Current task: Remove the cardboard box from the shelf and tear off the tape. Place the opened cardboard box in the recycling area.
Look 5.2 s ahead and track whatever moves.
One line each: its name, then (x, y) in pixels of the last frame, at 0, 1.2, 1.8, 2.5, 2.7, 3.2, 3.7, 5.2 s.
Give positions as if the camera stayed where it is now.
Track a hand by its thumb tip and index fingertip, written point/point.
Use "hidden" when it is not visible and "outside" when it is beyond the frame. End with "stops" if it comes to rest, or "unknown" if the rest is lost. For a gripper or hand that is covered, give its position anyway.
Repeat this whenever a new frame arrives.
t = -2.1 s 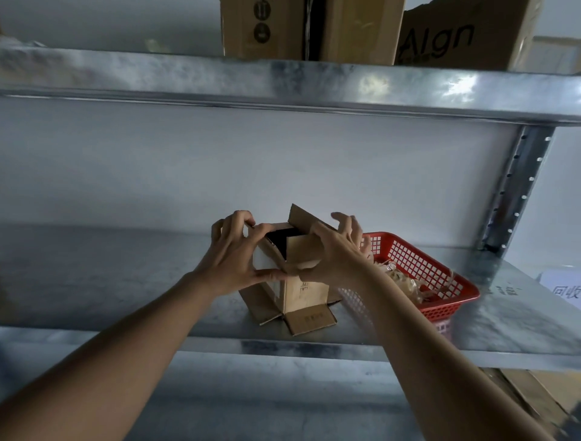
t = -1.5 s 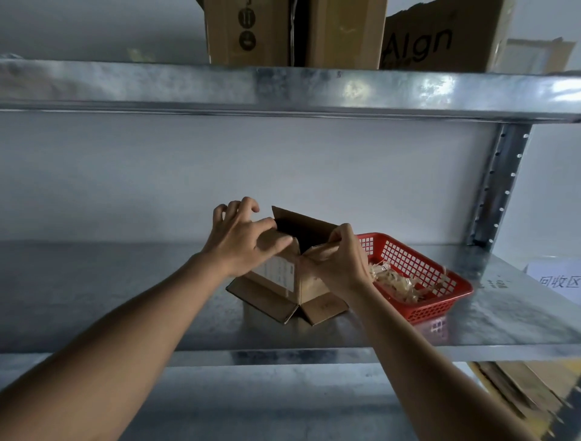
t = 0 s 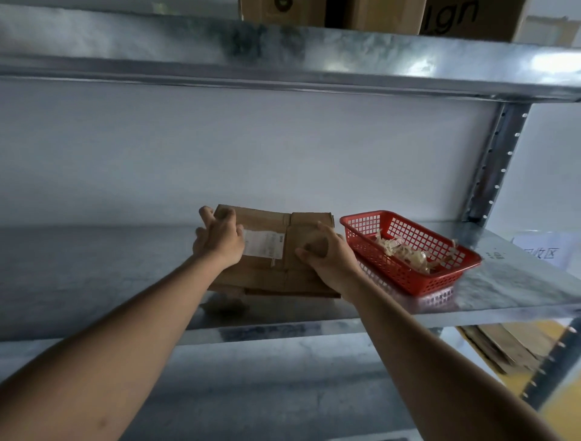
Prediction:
small cardboard box with white label: (275, 253) outside outside outside outside outside (537, 333) (520, 342)
left hand: (239, 225)/(230, 223) outside/(512, 384) outside outside outside outside/(570, 331) (532, 336)/(512, 323) (522, 347)/(508, 325)
right hand: (297, 248)/(317, 220) outside outside outside outside outside (555, 324)/(550, 314) (534, 348)/(512, 325)

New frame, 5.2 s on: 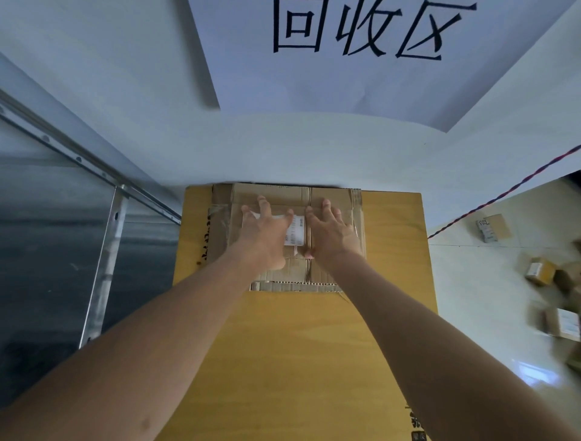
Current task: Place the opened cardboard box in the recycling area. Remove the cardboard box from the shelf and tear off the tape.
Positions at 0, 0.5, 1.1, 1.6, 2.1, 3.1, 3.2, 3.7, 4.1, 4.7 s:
small cardboard box with white label: (297, 235) (272, 242) (272, 242) (272, 242) (272, 242) hidden hidden hidden hidden hidden
left hand: (274, 251)/(292, 205) (276, 248)/(284, 202) (271, 310)/(263, 245) unknown
right hand: (305, 252)/(308, 204) (311, 234)/(311, 208) (296, 322)/(296, 256) unknown

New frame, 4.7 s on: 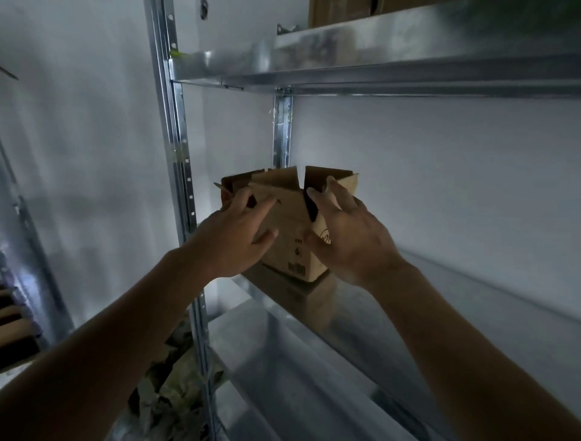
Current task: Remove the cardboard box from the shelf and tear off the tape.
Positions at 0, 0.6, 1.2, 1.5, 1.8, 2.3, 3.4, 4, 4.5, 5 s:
cardboard box with black 22 logo: (298, 225) (305, 237) (376, 260) (477, 257) outside outside outside outside outside outside
left hand: (277, 229)/(272, 197) (271, 230)/(273, 218) (349, 241)/(337, 158) (451, 279)/(408, 180) outside outside outside outside outside outside
right hand: (303, 229)/(312, 183) (307, 235)/(309, 224) (429, 257)/(419, 262) (579, 298)/(555, 305) outside outside outside outside outside outside

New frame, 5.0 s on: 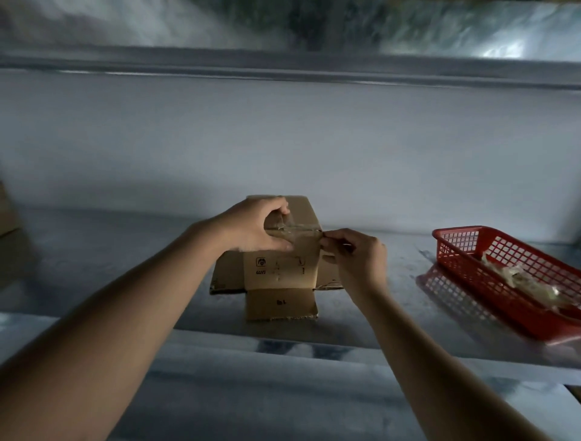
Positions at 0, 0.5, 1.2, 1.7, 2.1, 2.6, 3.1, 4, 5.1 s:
cardboard box with black 22 logo: (281, 255) (282, 254) (284, 252) (285, 253) (287, 253) (288, 250) (294, 245) (328, 251) (391, 252)
strip of clear packing tape: (303, 232) (305, 228) (306, 228) (295, 222) (287, 214) (291, 236) (301, 236) (358, 234) hidden
left hand: (294, 247)/(291, 216) (294, 247)/(293, 217) (301, 247)/(297, 224) (304, 247)/(296, 223) (304, 245)/(290, 232) (277, 267)/(294, 205) (299, 264)/(298, 198) (354, 268)/(336, 211) (429, 266)/(401, 219)
right hand: (326, 242)/(324, 237) (339, 241)/(326, 236) (320, 236)/(319, 223) (310, 212)/(300, 212) (300, 199)/(290, 204) (296, 243)/(292, 234) (301, 249)/(304, 246) (367, 222)/(376, 236) (461, 227)/(461, 223)

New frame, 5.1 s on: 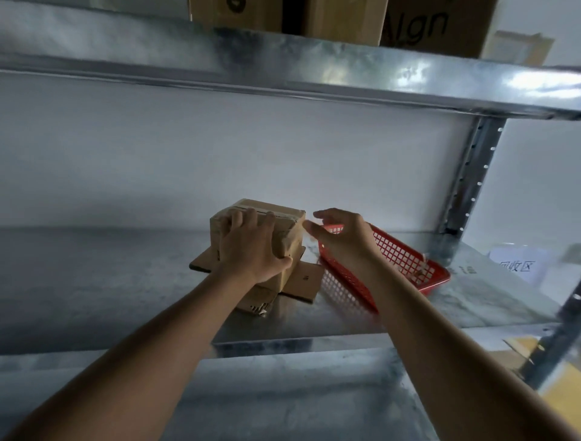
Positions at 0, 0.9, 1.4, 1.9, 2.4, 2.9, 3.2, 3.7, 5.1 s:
cardboard box with black 22 logo: (261, 249) (274, 251) (275, 249) (275, 252) (249, 254) (238, 247) (239, 251) (239, 260) (241, 264)
left hand: (293, 259)/(272, 218) (304, 257)/(279, 211) (306, 256)/(280, 210) (303, 260)/(281, 220) (256, 235)/(245, 219) (209, 226)/(239, 214) (228, 233)/(233, 212) (238, 245)/(243, 221) (258, 257)/(258, 220)
right hand: (305, 222)/(312, 219) (341, 244)/(352, 246) (356, 245)/(372, 243) (310, 225)/(301, 214) (275, 236)/(275, 210) (209, 248)/(240, 224) (253, 238)/(253, 221) (275, 244)/(278, 231) (288, 244)/(283, 245)

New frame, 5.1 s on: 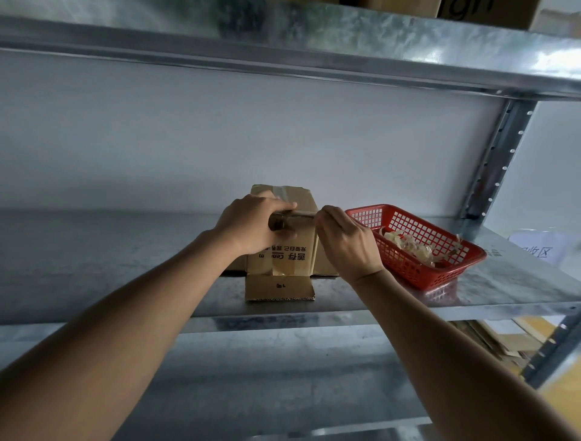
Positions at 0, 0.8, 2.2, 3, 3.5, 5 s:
left hand: (299, 234)/(297, 199) (307, 217)/(294, 215) (299, 201)/(303, 194) (295, 195)/(293, 191) (289, 199)/(296, 200) (283, 193)/(290, 194)
right hand: (326, 222)/(322, 223) (314, 224)/(321, 215) (333, 208)/(330, 211) (304, 224)/(312, 212) (338, 211)/(330, 212) (315, 202)/(332, 184)

